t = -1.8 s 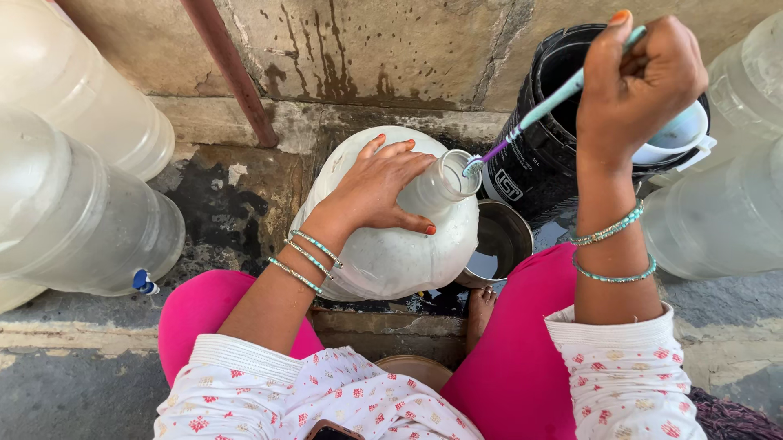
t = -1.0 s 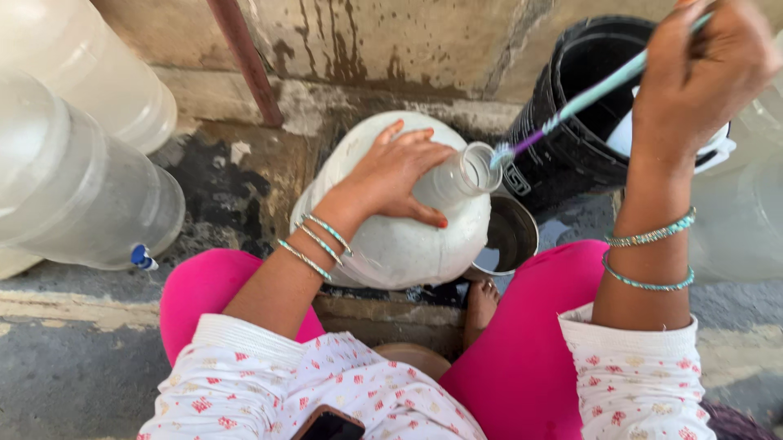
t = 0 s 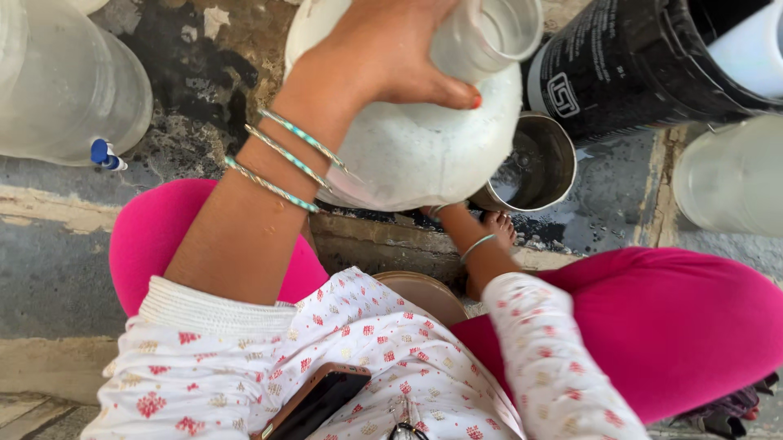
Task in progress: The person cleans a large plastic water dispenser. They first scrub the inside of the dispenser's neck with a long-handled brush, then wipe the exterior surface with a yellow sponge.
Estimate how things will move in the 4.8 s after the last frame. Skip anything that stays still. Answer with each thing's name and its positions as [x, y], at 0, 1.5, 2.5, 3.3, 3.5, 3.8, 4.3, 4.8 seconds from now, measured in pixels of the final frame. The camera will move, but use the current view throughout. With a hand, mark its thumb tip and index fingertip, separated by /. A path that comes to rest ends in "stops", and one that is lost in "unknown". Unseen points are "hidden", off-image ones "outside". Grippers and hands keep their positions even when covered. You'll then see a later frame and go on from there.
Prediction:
large translucent plastic water jug: [410, 116] [404, 92] [388, 101] [374, 129] stops
yellow sponge: hidden [519, 133] [560, 74] hidden hidden hidden hidden hidden
left hand: [464, 105]/[467, 4] [463, 114]/outside [486, 100]/outside [491, 66]/[507, 35] [489, 61]/[501, 37] [490, 44]/[484, 31] [477, 20]/[453, 6] [464, 40]/[466, 14]
right hand: [413, 185]/[415, 179] [515, 132]/[516, 129] [592, 59]/[570, 55] outside/[508, 14] outside/[508, 19] [533, 70]/[521, 40] [542, 71]/[532, 36] [560, 64]/[540, 57]

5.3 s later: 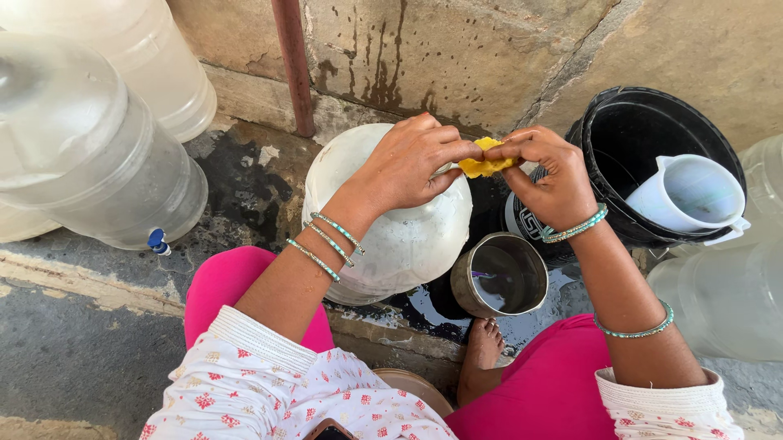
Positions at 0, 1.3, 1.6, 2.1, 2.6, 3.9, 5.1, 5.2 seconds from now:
large translucent plastic water jug: [387, 218] [384, 209] [370, 199] [370, 200] [394, 179] [401, 174] [380, 171] [379, 171]
yellow sponge: [485, 160] [489, 141] [396, 216] [392, 222] [433, 170] [440, 105] [440, 132] [448, 126]
left hand: [459, 177]/[473, 156] [440, 162]/[446, 149] [413, 140]/[397, 117] [414, 139]/[402, 132] [404, 142]/[399, 133] [382, 137]/[372, 126] [365, 120]/[352, 110] [365, 119]/[352, 109]
right hand: [505, 171]/[492, 151] [485, 146]/[495, 123] [402, 250]/[394, 231] [405, 260]/[394, 237] [426, 217]/[417, 182] [457, 113]/[442, 106] [435, 168]/[440, 142] [448, 155]/[449, 131]

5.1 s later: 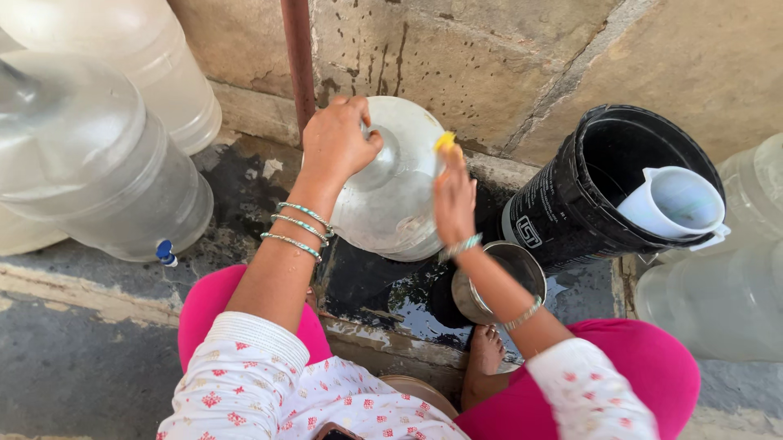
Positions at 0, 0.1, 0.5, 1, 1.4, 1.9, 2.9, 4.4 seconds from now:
large translucent plastic water jug: [389, 181] [388, 180] [398, 175] [407, 167] [405, 162] [402, 162] [384, 181] [376, 194]
yellow sponge: [445, 143] [453, 137] [425, 219] [433, 213] [426, 215] [433, 160] [420, 204] [418, 186]
left hand: [375, 133]/[363, 124] [375, 132]/[362, 123] [374, 128]/[363, 117] [384, 123]/[370, 111] [386, 113]/[370, 100] [421, 119]/[392, 104] [365, 99]/[348, 96] [325, 122]/[314, 124]
right hand: [441, 177]/[446, 153] [453, 164]/[454, 142] [392, 255]/[428, 222] [397, 247]/[436, 212] [379, 254]/[420, 214] [381, 199]/[410, 162] [378, 255]/[417, 208] [431, 238]/[426, 192]

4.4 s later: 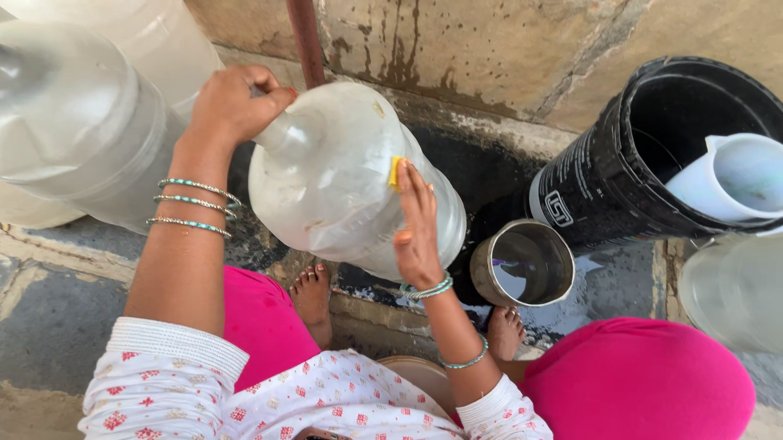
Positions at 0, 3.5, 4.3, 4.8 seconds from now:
yellow sponge: [398, 172] [458, 233] [376, 200] [427, 220]
right hand: [409, 234]/[410, 178] [483, 230]/[459, 226] [366, 248]/[386, 209] [466, 245]/[431, 237]

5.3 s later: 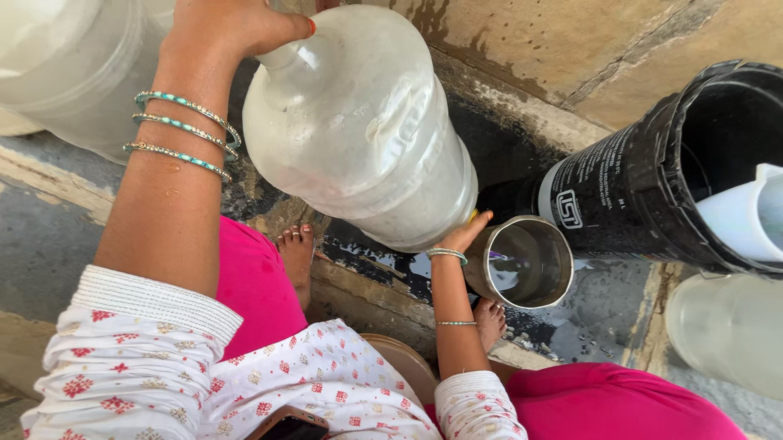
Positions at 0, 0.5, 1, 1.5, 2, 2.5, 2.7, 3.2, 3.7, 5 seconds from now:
large translucent plastic water jug: [361, 128] [367, 119] [388, 127] [404, 119] [401, 112] [396, 118] [388, 122] [377, 109] [390, 104] [402, 112]
yellow sponge: [473, 216] [456, 166] [421, 174] [490, 151] [392, 152] [410, 134] [356, 167] [397, 183] [423, 168] [449, 138]
left hand: [309, 25]/[283, 1] [317, 26]/outside [340, 35]/outside [377, 52]/[364, 26] [391, 52]/[376, 30] [393, 55]/[383, 37] [388, 48]/[374, 29] [354, 25]/[337, 8] [356, 16]/[336, 2] [342, 17]/outside
right hand: [493, 211]/[466, 192] [427, 194]/[456, 164] [370, 228]/[418, 178] [503, 160]/[495, 126] [312, 222]/[358, 143] [306, 192]/[372, 122] [285, 228]/[328, 162] [341, 229]/[401, 171] [374, 202]/[420, 155] [444, 192]/[463, 135]

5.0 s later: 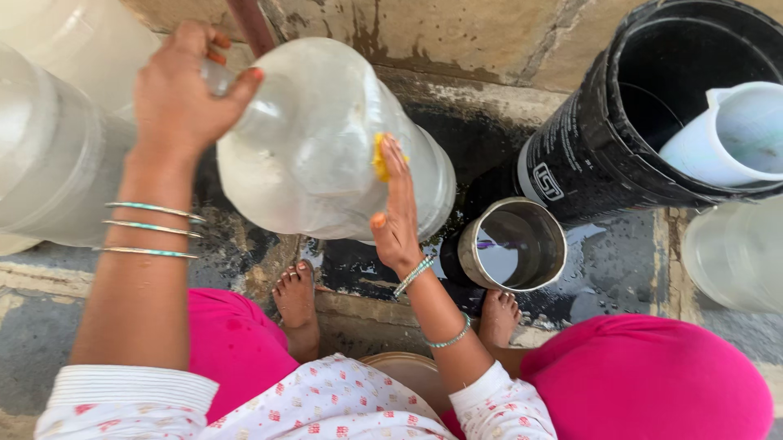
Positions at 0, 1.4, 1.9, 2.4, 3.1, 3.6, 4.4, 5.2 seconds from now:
large translucent plastic water jug: [333, 144] [329, 157] [322, 158] [315, 159] [322, 148] [325, 141] [331, 144] [330, 150]
yellow sponge: [382, 156] hidden [413, 179] [443, 200] [438, 169] [388, 188] [443, 204] [456, 190]
left hand: [249, 78]/[220, 58] [228, 93]/[218, 83] unknown
right hand: [387, 209]/[397, 149] [468, 221]/[429, 219] [414, 193]/[420, 171] [431, 202]/[452, 191] [442, 182]/[445, 158] [352, 233]/[391, 188] [426, 213]/[447, 196] [460, 194]/[462, 182]

